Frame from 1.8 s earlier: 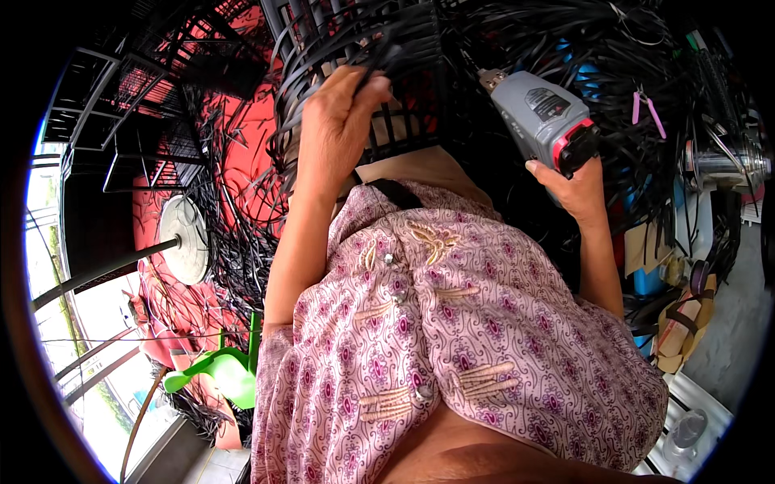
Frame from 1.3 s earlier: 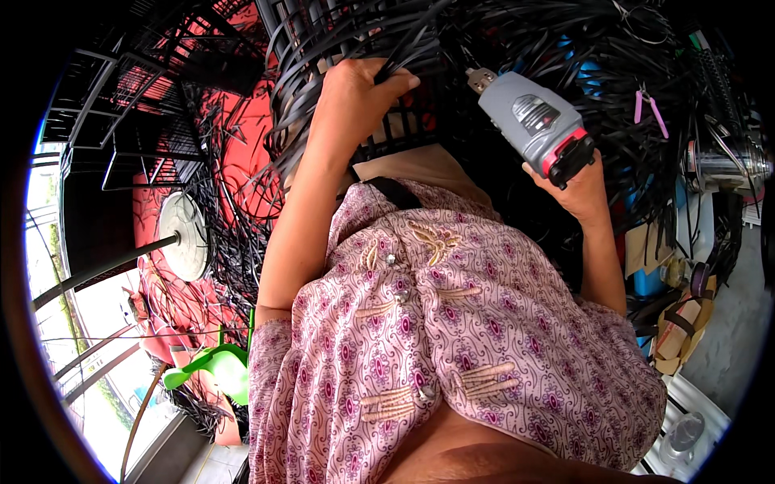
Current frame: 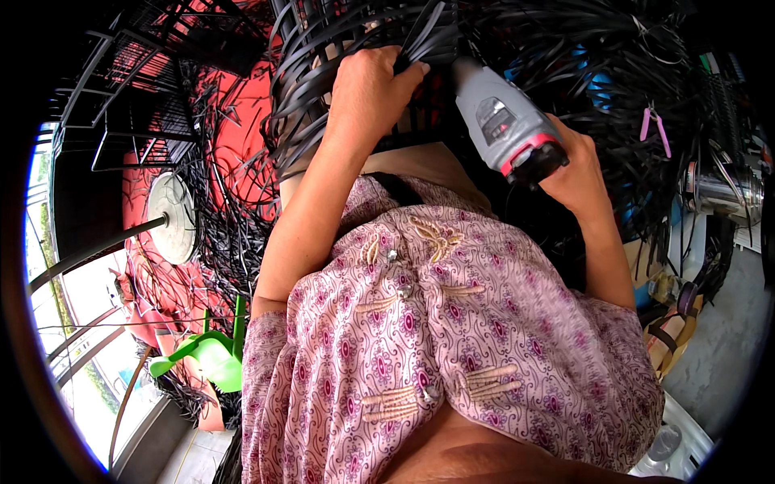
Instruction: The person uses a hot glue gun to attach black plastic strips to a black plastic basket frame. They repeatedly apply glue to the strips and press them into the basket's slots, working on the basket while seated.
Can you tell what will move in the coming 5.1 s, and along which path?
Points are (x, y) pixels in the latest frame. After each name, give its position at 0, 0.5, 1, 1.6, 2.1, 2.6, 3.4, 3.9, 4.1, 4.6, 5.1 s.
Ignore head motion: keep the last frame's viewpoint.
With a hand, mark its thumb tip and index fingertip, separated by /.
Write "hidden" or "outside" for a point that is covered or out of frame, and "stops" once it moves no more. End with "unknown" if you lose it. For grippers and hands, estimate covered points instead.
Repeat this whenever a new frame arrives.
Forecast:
grey and red power tool gun: (509, 123) (561, 131) (560, 138) (549, 142) (527, 145) (512, 138) (508, 135) (507, 131) (504, 129) (541, 135) (543, 144)
bunch of black plastic strips: (407, 54) (349, 43) (342, 47) (381, 49) (408, 57) (414, 61) (416, 61) (416, 60) (417, 60) (401, 57) (355, 57)
left hand: (425, 66)/(397, 79) (387, 51)/(405, 70) (377, 45)/(390, 54) (424, 63)/(423, 70) (426, 69)/(409, 69) (426, 74)/(406, 77) (425, 71)/(405, 71) (426, 72)/(404, 74) (425, 72)/(406, 77) (406, 66)/(398, 65) (381, 52)/(414, 58)
right hand: (521, 156)/(528, 119) (543, 171)/(555, 169) (544, 179)/(557, 182) (539, 187)/(549, 172) (529, 180)/(538, 135) (525, 165)/(530, 118) (522, 161)/(529, 114) (523, 158)/(527, 114) (520, 157)/(526, 114) (530, 179)/(541, 164) (534, 188)/(544, 174)

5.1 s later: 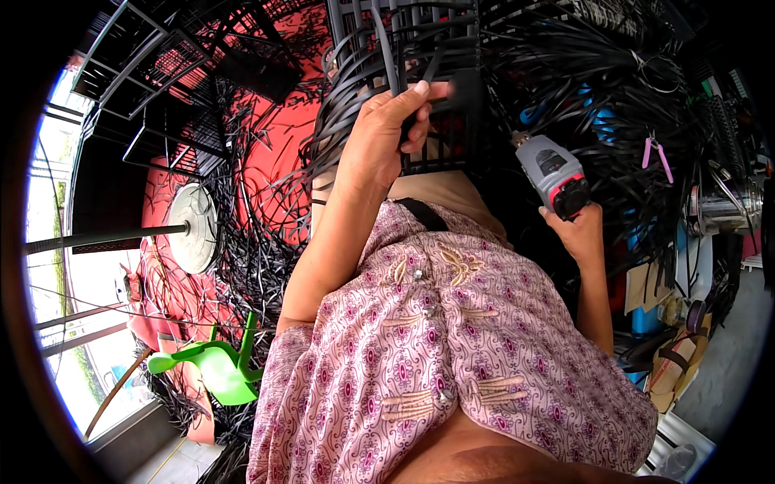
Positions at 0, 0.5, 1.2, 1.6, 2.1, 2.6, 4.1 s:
grey and red power tool gun: (552, 173) (553, 173) (523, 172) (516, 168) (521, 169) (518, 167) (552, 170)
bunch of black plastic strips: (398, 87) (412, 88) (442, 107) (446, 114) (444, 112) (444, 112) (430, 105)
left hand: (420, 84)/(445, 92) (435, 90)/(442, 99) (449, 116)/(439, 111) (454, 118)/(443, 111) (454, 117)/(443, 111) (452, 115)/(441, 109) (452, 113)/(456, 113)
right hand: (545, 213)/(554, 200) (547, 213)/(557, 199) (532, 194)/(539, 155) (527, 188)/(535, 151) (531, 191)/(542, 154) (532, 188)/(539, 150) (543, 211)/(553, 199)

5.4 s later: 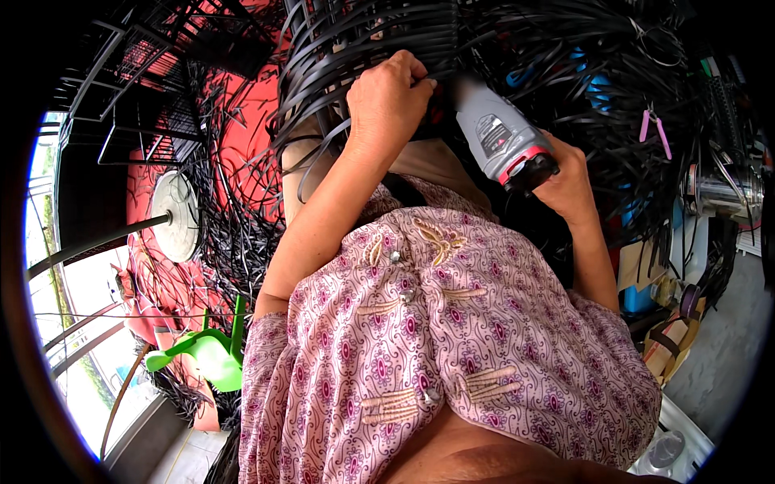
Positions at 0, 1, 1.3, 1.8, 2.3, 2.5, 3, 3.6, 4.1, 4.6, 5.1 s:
grey and red power tool gun: (503, 136) (553, 153) (549, 157) (524, 157) (516, 153) (512, 153) (504, 152) (498, 147) (499, 145) (495, 144) (654, 207)
bunch of black plastic strips: (419, 75) (397, 59) (390, 84) (411, 86) (426, 89) (422, 89) (426, 86) (429, 86) (429, 85) (430, 85) (400, 84)
left hand: (431, 84)/(415, 75) (396, 68)/(406, 73) (395, 91)/(406, 76) (418, 96)/(405, 85) (432, 94)/(425, 87) (432, 93)/(418, 90) stops
right hand: (513, 168)/(523, 131) (538, 190)/(551, 172) (537, 194)/(549, 173) (526, 189)/(537, 153) (518, 182)/(533, 142) (520, 181)/(530, 146) (514, 175)/(525, 138) (511, 170)/(523, 130) (513, 169)/(524, 129) (509, 168)/(523, 135) (666, 181)/(687, 185)

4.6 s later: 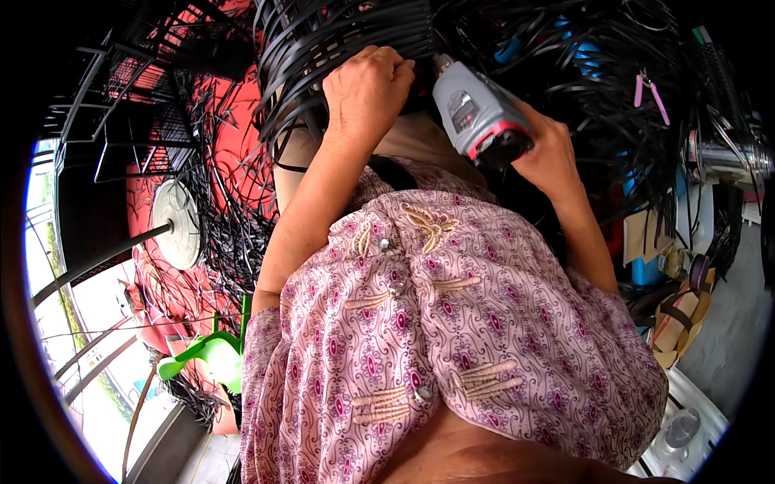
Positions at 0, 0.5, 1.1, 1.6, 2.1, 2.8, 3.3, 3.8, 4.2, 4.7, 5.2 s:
grey and red power tool gun: (477, 114) (653, 171) (662, 159) stops
bunch of black plastic strips: (403, 60) (365, 62) stops
left hand: (410, 63)/(395, 67) (400, 79)/(390, 66) (372, 83)/(365, 73) (368, 90)/(362, 82) (369, 92)/(360, 85) (368, 91)/(359, 84) (368, 88)/(360, 82) (365, 91)/(360, 84) (345, 102)/(346, 92) (333, 90)/(332, 81) (350, 61)/(350, 51)
right hand: (496, 138)/(508, 103) (665, 145)/(687, 149) (516, 73)/(510, 65) (429, 75)/(425, 67) (428, 77)/(425, 75) (429, 73)/(428, 80) (434, 74)/(424, 73) (439, 62)/(430, 62) outside outside outside

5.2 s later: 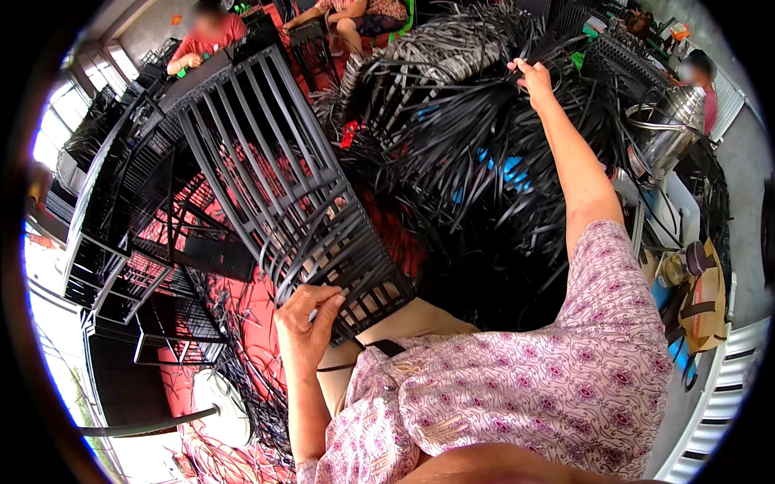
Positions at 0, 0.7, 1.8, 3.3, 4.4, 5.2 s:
bunch of long black plastic strips: (518, 70) (351, 167) hidden (259, 291) (270, 309) (278, 272)
left hand: (340, 298)/(336, 291) (391, 225)/(360, 165) unknown
right hand: (519, 61)/(516, 62) (361, 169)/(377, 161) outside (241, 280)/(232, 285) (271, 315)/(272, 325) (283, 267)/(266, 277)

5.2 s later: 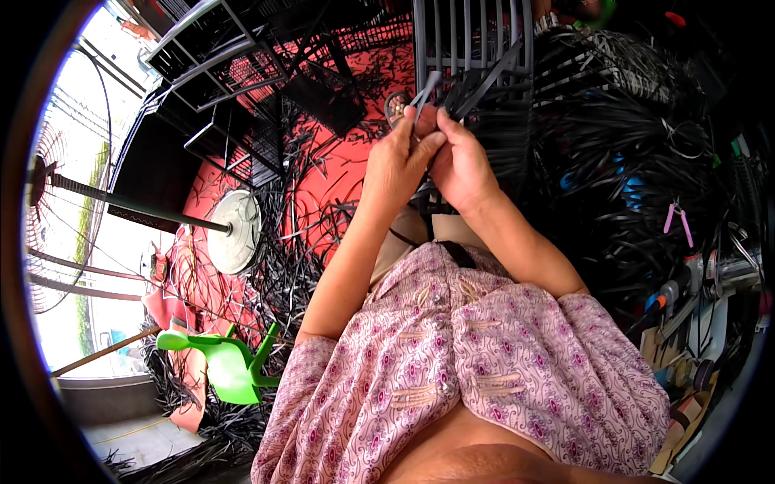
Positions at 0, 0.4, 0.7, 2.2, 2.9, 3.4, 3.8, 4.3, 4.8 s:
bunch of long black plastic strips: (438, 111) (435, 112) (434, 118) (426, 118) (431, 115) (429, 114) (448, 130) (452, 171) hidden
left hand: (433, 132)/(427, 137) (437, 139)/(435, 141) (427, 138)/(427, 149) (425, 125)/(427, 134) (428, 131)/(422, 127) (440, 156)/(442, 145) (451, 159)/(437, 140) (516, 124)/(508, 91) (531, 121)/(520, 94)
right hand: (446, 111)/(421, 110) (440, 112)/(416, 108) (448, 100)/(434, 97) (437, 111)/(425, 116) (448, 108)/(436, 111) (440, 119)/(427, 120) (463, 104)/(443, 104) (505, 66)/(472, 67) (544, 107)/(528, 104)

